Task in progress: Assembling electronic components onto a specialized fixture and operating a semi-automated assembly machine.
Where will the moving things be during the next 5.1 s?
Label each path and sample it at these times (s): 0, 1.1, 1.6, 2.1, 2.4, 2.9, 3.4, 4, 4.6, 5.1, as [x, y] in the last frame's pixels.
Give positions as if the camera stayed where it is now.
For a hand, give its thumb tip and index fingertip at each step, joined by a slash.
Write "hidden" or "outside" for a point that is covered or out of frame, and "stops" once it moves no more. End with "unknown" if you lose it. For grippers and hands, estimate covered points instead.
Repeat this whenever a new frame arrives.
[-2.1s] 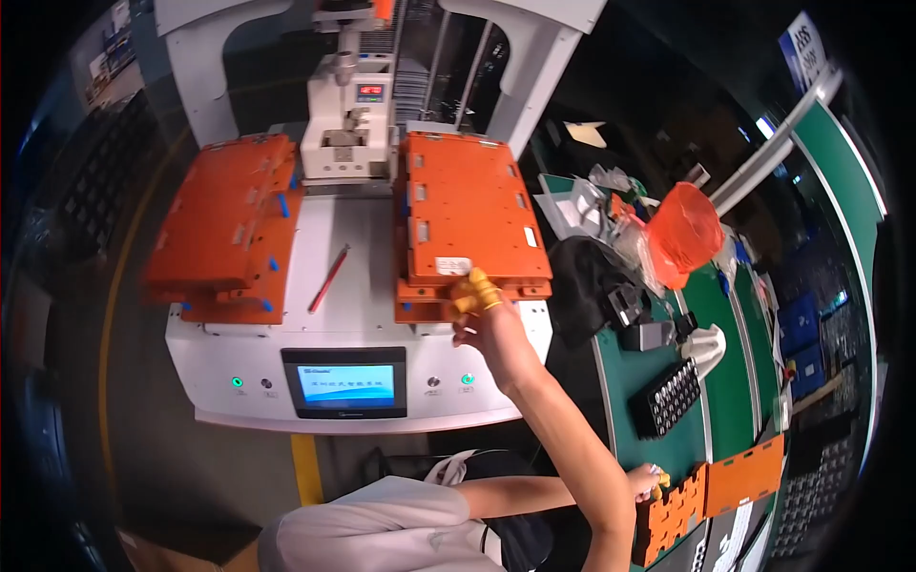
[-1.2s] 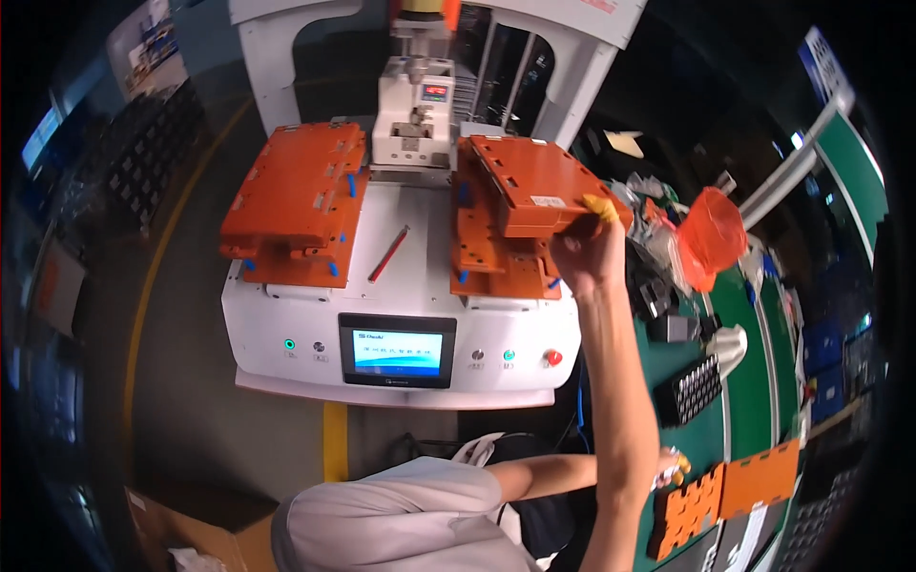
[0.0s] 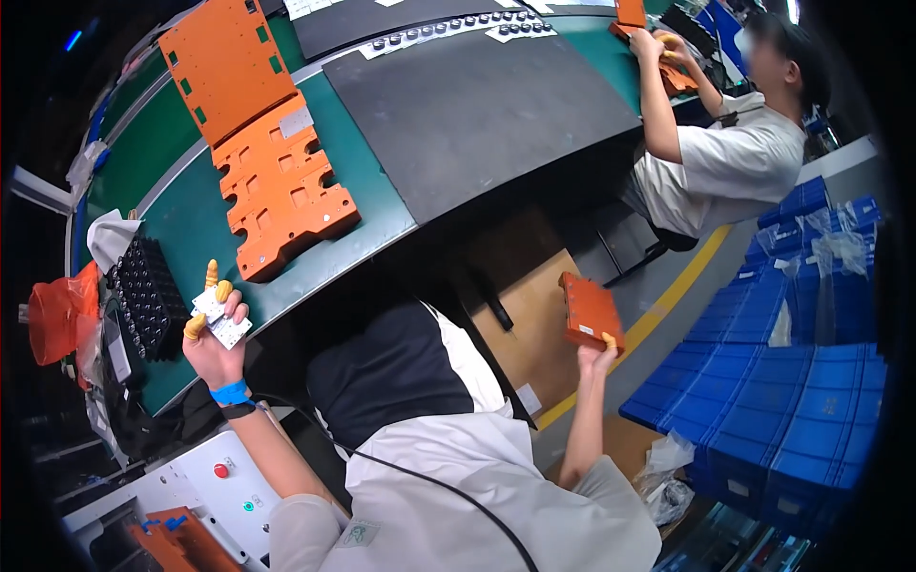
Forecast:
closed orange fixture with label: [591, 313] [566, 326] [525, 338] stops
stack of white circuit boards: [222, 317] [215, 325] [223, 305] [232, 289] [239, 300] [242, 288] [233, 311] [204, 312] [209, 312] [214, 315]
black cylindrical component: hidden hidden hidden hidden hidden hidden [138, 257] [208, 269] [227, 267] [231, 269]
left hand: [200, 317]/[214, 262] [182, 312]/[203, 272] [190, 296]/[214, 253] [221, 269]/[235, 244] [224, 270]/[227, 265] [235, 266]/[234, 254] [209, 285]/[205, 247] [232, 281]/[193, 255] [246, 282]/[204, 256] [252, 282]/[208, 266]
right hand: [604, 332]/[608, 316] [589, 357]/[579, 346] [511, 221]/[515, 197] [210, 257]/[191, 240] [146, 289]/[136, 279] [134, 254]/[134, 239] [149, 256]/[128, 245] [224, 271]/[197, 255] [242, 268]/[211, 250] [248, 272]/[213, 255]

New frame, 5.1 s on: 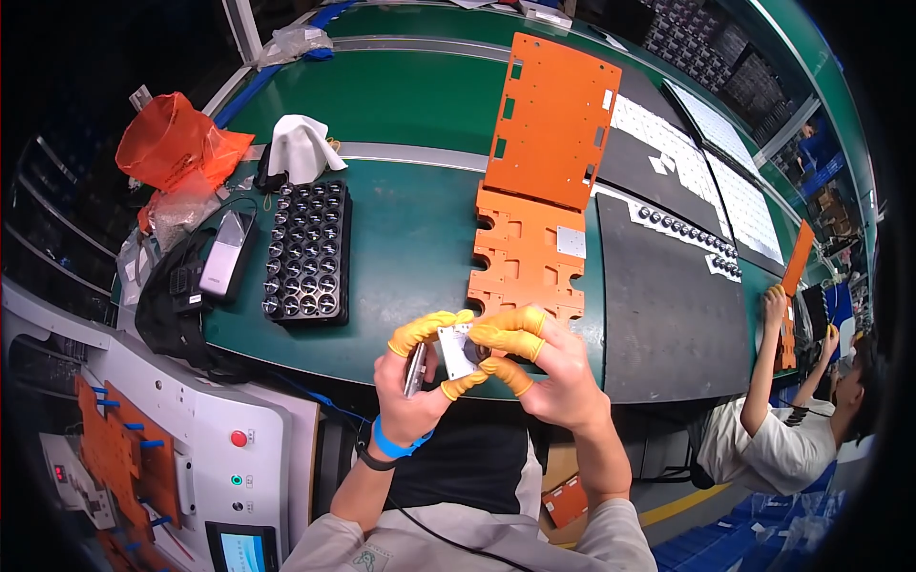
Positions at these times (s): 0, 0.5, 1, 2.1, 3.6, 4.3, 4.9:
small white circuit board: [457, 352] [467, 363] [467, 364] [488, 347] [571, 279] stops
small white circuit board: hidden hidden hidden hidden hidden [405, 388] [441, 382]
stack of white circuit boards: [415, 369] [416, 383] [417, 380] [451, 356] [428, 387] [381, 396] [397, 395]
black cylindrical component: [474, 350] [482, 360] [480, 361] [504, 351] hidden hidden hidden
black cylindrical component: hidden hidden hidden hidden hidden [324, 302] [457, 382]
left hand: [481, 374]/[443, 322] [483, 387]/[450, 327] [487, 389]/[456, 328] [500, 370]/[488, 324] [437, 378]/[447, 345] [418, 417]/[411, 355] [468, 419]/[424, 338]
right hand: [487, 366]/[479, 334] [488, 375]/[486, 343] [491, 378]/[487, 347] [500, 357]/[506, 323] [330, 275]/[343, 259] [333, 319]/[335, 292] [461, 395]/[454, 364]

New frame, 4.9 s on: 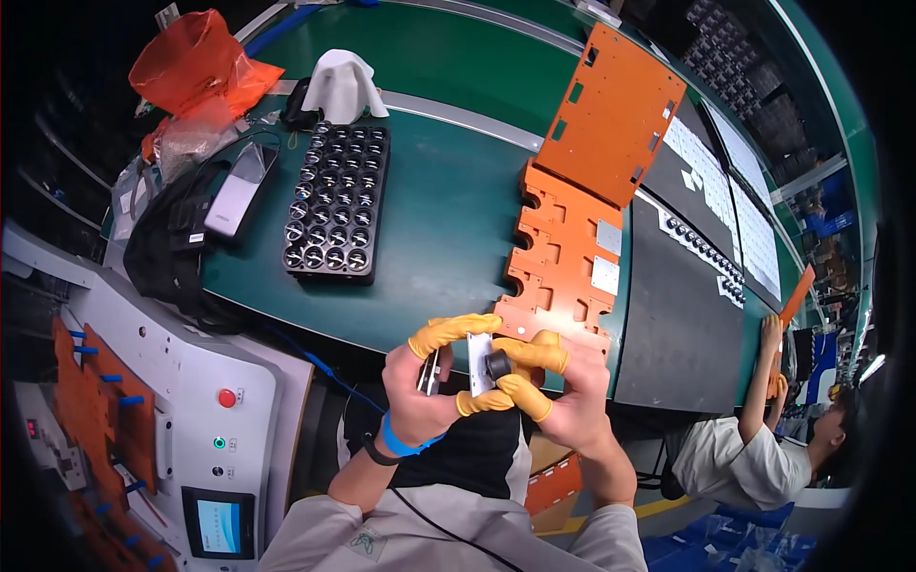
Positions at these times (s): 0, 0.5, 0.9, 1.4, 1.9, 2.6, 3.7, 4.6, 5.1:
small white circuit board: [479, 363] [505, 378] [507, 374] [518, 378] [511, 350] [618, 321] [596, 321] stops
stack of white circuit boards: [429, 372] [467, 388] [471, 384] [484, 385] [475, 350] [450, 320] [448, 329] [393, 385] [401, 393]
black cylindrical component: [498, 365] [519, 371] [523, 370] [532, 371] [524, 359] hidden hidden hidden hidden
left hand: [505, 405]/[465, 313] [525, 383]/[516, 333] [529, 379]/[517, 333] [538, 382]/[531, 333] [539, 380]/[513, 314] [508, 317]/[475, 265] [435, 277]/[461, 254] [385, 330]/[406, 306] [379, 330]/[410, 314]
right hand: [499, 379]/[500, 346] [528, 380]/[534, 366] [526, 379]/[529, 361] [531, 386]/[536, 362] [542, 392]/[549, 355] [623, 326]/[624, 332] [602, 319]/[613, 348] [295, 234]/[324, 227] [392, 302]/[386, 262]

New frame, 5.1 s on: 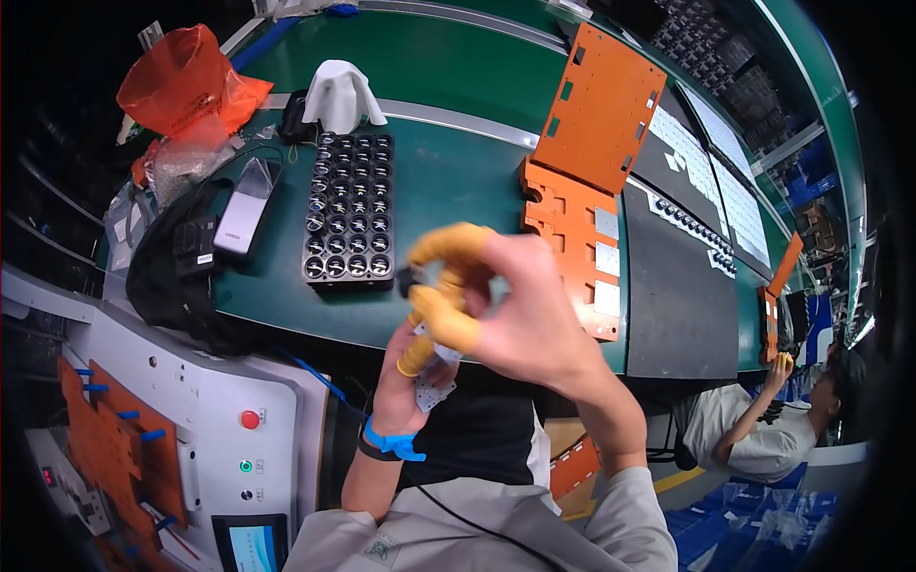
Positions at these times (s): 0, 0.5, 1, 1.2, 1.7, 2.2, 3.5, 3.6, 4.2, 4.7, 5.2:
small white circuit board: [442, 347] [489, 341] [505, 351] [506, 357] [533, 368] [561, 329] [540, 199] stops
stack of white circuit boards: [434, 389] [449, 366] [484, 382] [485, 387] [501, 411] [506, 332] hidden hidden hidden [500, 193] [509, 198]
black cylindrical component: [411, 280] [504, 339] [515, 345] [515, 352] [529, 351] [559, 318] hidden hidden hidden hidden hidden
black cylindrical component: hidden hidden hidden hidden hidden hidden hidden hidden hidden [541, 172] [563, 158]
left hand: [408, 331]/[432, 313] [492, 370]/[468, 293] [490, 350]/[501, 312] [498, 350]/[510, 319] [491, 326]/[533, 341] [563, 334]/[555, 294] [525, 189]/[503, 194] [526, 168]/[506, 173] [507, 188]/[496, 164] [498, 155]/[497, 141] [518, 156]/[534, 142]
right hand: [431, 300]/[421, 262] [521, 348]/[500, 314] [526, 357]/[524, 323] [524, 364]/[524, 330] [520, 385]/[534, 328] [549, 332]/[561, 291] [531, 304]/[529, 264] [456, 289]/[450, 254] [312, 231]/[332, 214] [535, 194]/[551, 167] [571, 165]/[564, 154]

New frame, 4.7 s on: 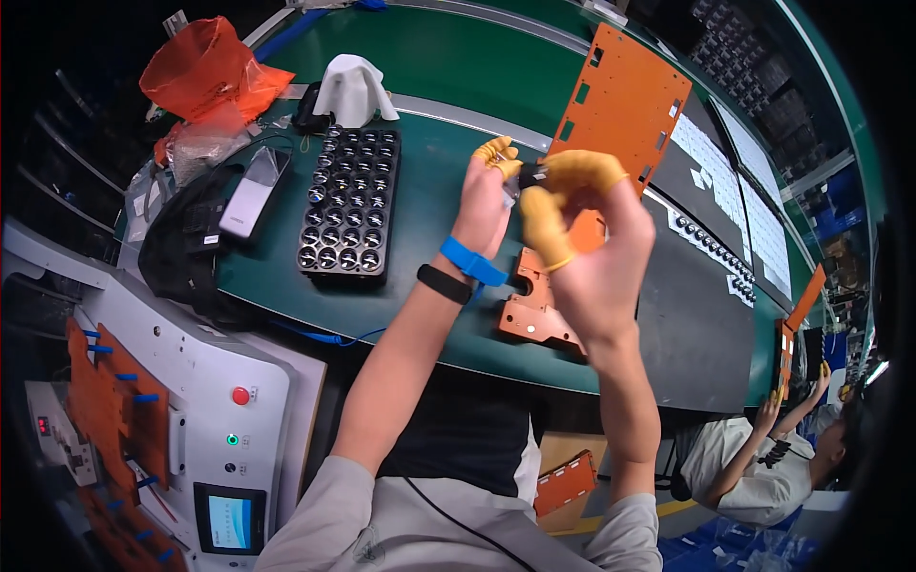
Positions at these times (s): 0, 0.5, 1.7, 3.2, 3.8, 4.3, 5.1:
small white circuit board: hidden [529, 163] [554, 182] [612, 314] [625, 324] [504, 212] [525, 225]
stack of white circuit boards: [507, 197] [513, 203] [558, 209] hidden hidden hidden hidden
black cylindrical component: [531, 176] [572, 164] [564, 176] [625, 343] hidden hidden hidden
left hand: [506, 157]/[508, 143] [525, 160]/[544, 146] [545, 168]/[570, 170] [602, 327]/[611, 302] [621, 355]/[621, 326] [499, 220]/[479, 213] [526, 220]/[501, 222]
right hand: [523, 199]/[543, 171] [580, 172]/[574, 160] [575, 198]/[575, 170] [616, 354]/[634, 339] [632, 387]/[648, 364] [635, 395]/[644, 373] [547, 364]/[550, 345]

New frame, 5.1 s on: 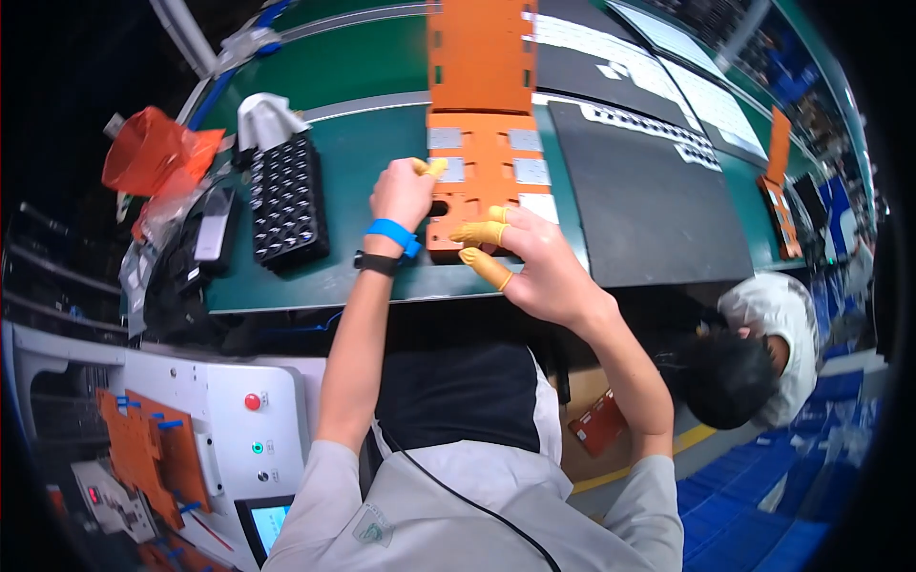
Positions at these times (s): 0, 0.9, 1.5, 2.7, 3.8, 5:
white cloth: [268, 120] [261, 120] [244, 112] [755, 215] [742, 201] [742, 201]
stack of white circuit boards: hidden hidden hidden hidden [396, 178] [444, 177]
left hand: [440, 163]/[423, 175] [450, 181]/[432, 189] [420, 205]/[408, 186] [429, 180]/[426, 182] [403, 170]/[396, 158] [443, 196]/[445, 144]
right hand: [472, 261]/[466, 241] [241, 141]/[261, 95] [255, 144]/[256, 108] [752, 188]/[793, 219] [259, 214]/[261, 201] [504, 198]/[507, 164]

